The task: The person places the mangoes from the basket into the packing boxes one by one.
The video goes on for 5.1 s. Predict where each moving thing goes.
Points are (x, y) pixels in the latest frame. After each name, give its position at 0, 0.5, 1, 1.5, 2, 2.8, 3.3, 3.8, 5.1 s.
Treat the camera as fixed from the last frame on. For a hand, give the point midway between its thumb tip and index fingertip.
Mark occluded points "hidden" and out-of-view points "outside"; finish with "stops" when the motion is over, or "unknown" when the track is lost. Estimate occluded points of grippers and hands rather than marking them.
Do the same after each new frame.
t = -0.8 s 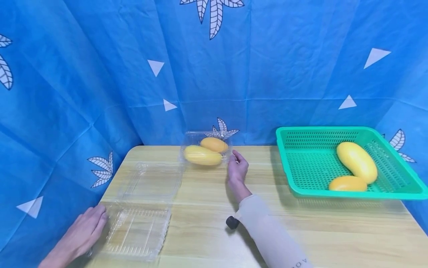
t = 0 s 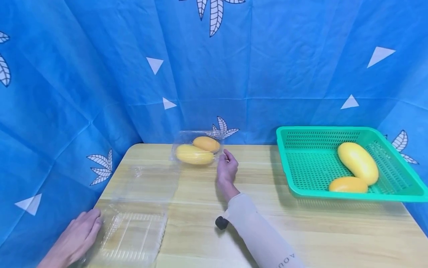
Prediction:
closed clear plastic box with two mangoes: (197, 149) (184, 149) (170, 149) (164, 149) stops
open clear plastic clamshell box: (138, 212) (140, 212) (142, 212) (145, 211) (156, 211) (174, 211) (186, 210) (204, 211) (229, 182)
left hand: (95, 223) (96, 225) (97, 225) (100, 225) (110, 225) (128, 224) (141, 223) (162, 222) (192, 187)
right hand: (221, 153) (207, 151) (192, 151) (184, 152) (191, 148) (208, 140) (214, 138) (223, 133) (241, 146)

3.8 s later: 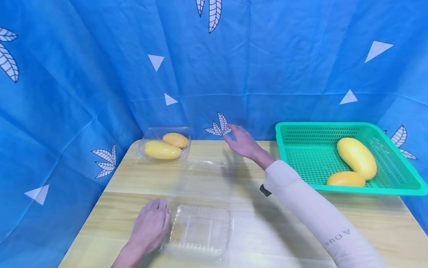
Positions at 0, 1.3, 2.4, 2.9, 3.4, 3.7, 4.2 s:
open clear plastic clamshell box: (203, 204) (228, 177) stops
left hand: (163, 214) (192, 181) (196, 176) stops
right hand: (222, 129) (238, 141) (284, 133) (312, 131) (337, 131) (346, 131) (361, 136)

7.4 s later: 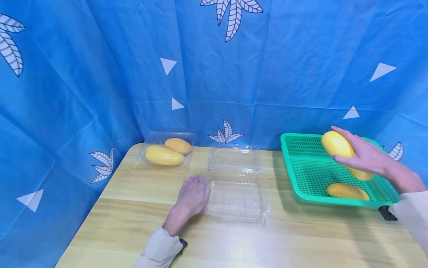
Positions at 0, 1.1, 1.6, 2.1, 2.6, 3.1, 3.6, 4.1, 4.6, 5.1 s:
large yellow mango: (346, 154) (323, 150) (325, 150) (321, 152) (315, 153) (301, 156) (280, 163) (263, 169) (248, 178) (239, 191)
right hand: (331, 143) (319, 138) (322, 140) (319, 143) (314, 146) (296, 151) (275, 160) (258, 167) (244, 178) (234, 191)

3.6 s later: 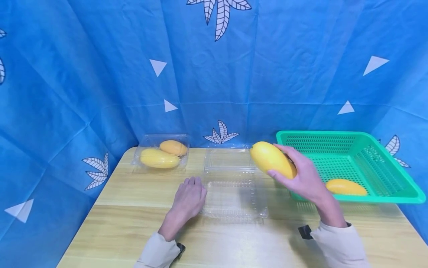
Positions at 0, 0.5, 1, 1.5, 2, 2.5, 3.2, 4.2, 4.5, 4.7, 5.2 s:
large yellow mango: (274, 162) (257, 168) (243, 178) (234, 192) (232, 200) (231, 201) stops
right hand: (269, 159) (253, 167) (239, 179) (229, 191) (227, 199) (225, 199) (225, 199) (226, 196) (235, 190) (242, 186) (269, 163)

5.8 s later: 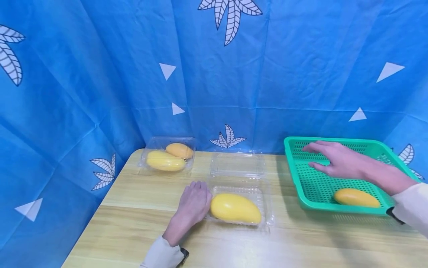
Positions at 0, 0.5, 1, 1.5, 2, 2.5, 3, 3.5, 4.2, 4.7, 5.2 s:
small orange-yellow mango: (357, 198) (357, 198) (357, 198) (356, 196) (357, 197) (352, 188) (355, 180) (354, 170) (344, 164) (335, 160) (320, 160)
right hand: (303, 160) (328, 177) (341, 190) (342, 196) (345, 199) (337, 187) (336, 179) (332, 165) (320, 158) (309, 153) (299, 151)

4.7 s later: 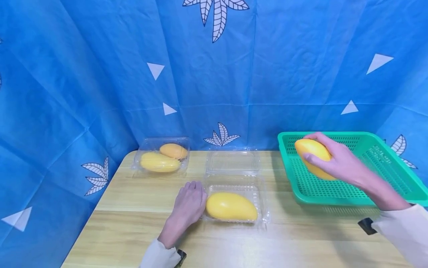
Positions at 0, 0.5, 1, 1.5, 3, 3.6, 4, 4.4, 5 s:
small orange-yellow mango: (317, 159) (303, 159) (286, 161) (270, 166) (246, 180) (240, 185) stops
right hand: (301, 148) (291, 147) (277, 151) (262, 158) (241, 176) (235, 184) (235, 185) (235, 187) (250, 166)

